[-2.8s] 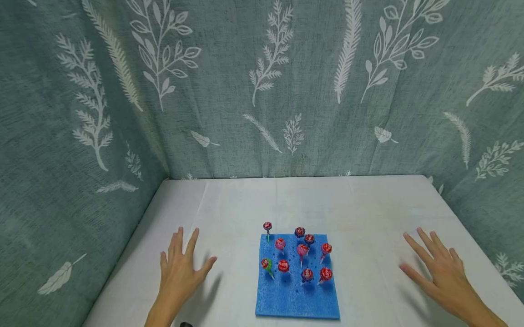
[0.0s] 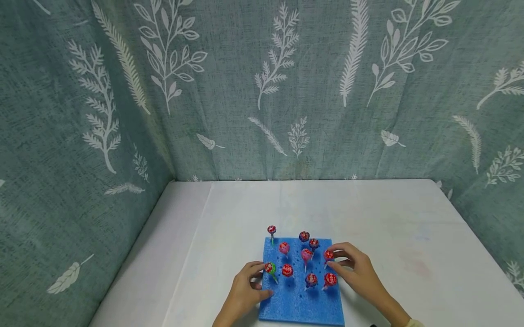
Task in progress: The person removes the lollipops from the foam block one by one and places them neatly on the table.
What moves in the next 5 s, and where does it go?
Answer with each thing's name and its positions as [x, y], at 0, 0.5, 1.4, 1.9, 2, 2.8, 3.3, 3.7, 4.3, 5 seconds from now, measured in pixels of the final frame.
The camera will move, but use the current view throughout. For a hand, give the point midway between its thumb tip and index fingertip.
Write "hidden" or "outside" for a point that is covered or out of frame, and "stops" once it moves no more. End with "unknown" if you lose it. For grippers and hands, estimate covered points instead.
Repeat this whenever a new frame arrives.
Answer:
pink lollipop with red top: [329, 255] [326, 259] [338, 238] [344, 232] [345, 232] [345, 224] [341, 220] stops
right hand: [320, 255] [315, 257] [329, 236] [334, 231] [335, 231] [335, 222] [332, 219] stops

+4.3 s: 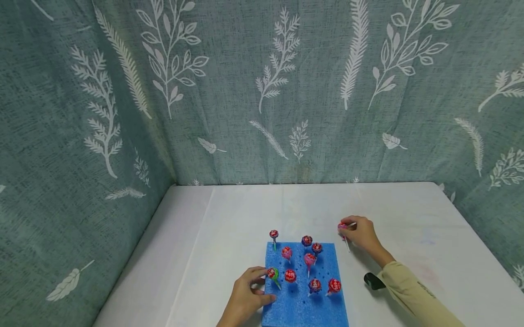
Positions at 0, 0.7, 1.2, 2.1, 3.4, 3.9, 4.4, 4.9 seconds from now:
right hand: [333, 225] [333, 225] [335, 224] [340, 230] [329, 263] [321, 279] [318, 284] [317, 283]

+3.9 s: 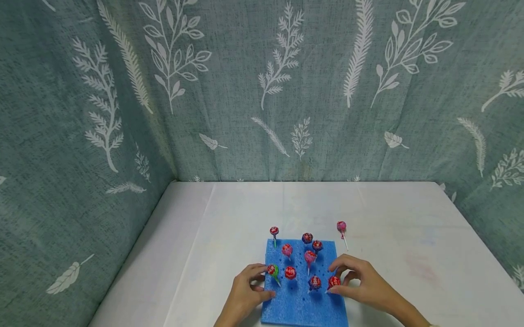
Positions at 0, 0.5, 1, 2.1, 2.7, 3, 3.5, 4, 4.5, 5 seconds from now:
red lollipop: [334, 282] [332, 284] [328, 283] [332, 266] [343, 252] [345, 248] [352, 239] [355, 233] [357, 228] [357, 224]
right hand: [321, 276] [319, 282] [318, 280] [321, 265] [331, 251] [335, 246] [341, 239] [345, 232] [346, 227] [347, 222]

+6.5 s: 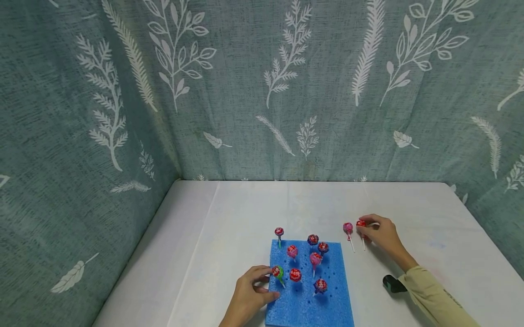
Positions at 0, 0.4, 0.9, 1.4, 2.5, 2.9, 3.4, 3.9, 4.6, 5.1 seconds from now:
right hand: [351, 223] [350, 225] [350, 225] [351, 225] [356, 221] [348, 225] [338, 230] [327, 239] [312, 248] [312, 250]

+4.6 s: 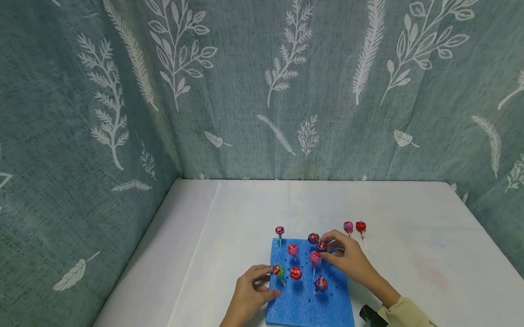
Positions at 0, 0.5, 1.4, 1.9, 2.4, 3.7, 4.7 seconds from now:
purple lollipop with red top: [323, 246] [322, 248] [326, 244] [330, 239] [338, 236] [358, 231] [374, 224]
right hand: [312, 247] [313, 249] [317, 244] [321, 239] [329, 237] [349, 230] [364, 222]

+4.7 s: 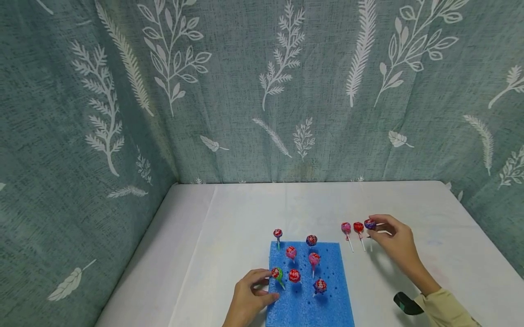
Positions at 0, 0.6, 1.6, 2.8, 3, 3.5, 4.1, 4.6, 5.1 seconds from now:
right hand: [360, 223] [363, 221] [362, 224] [364, 226] [365, 226] [363, 225] [350, 228] [339, 230] [328, 233]

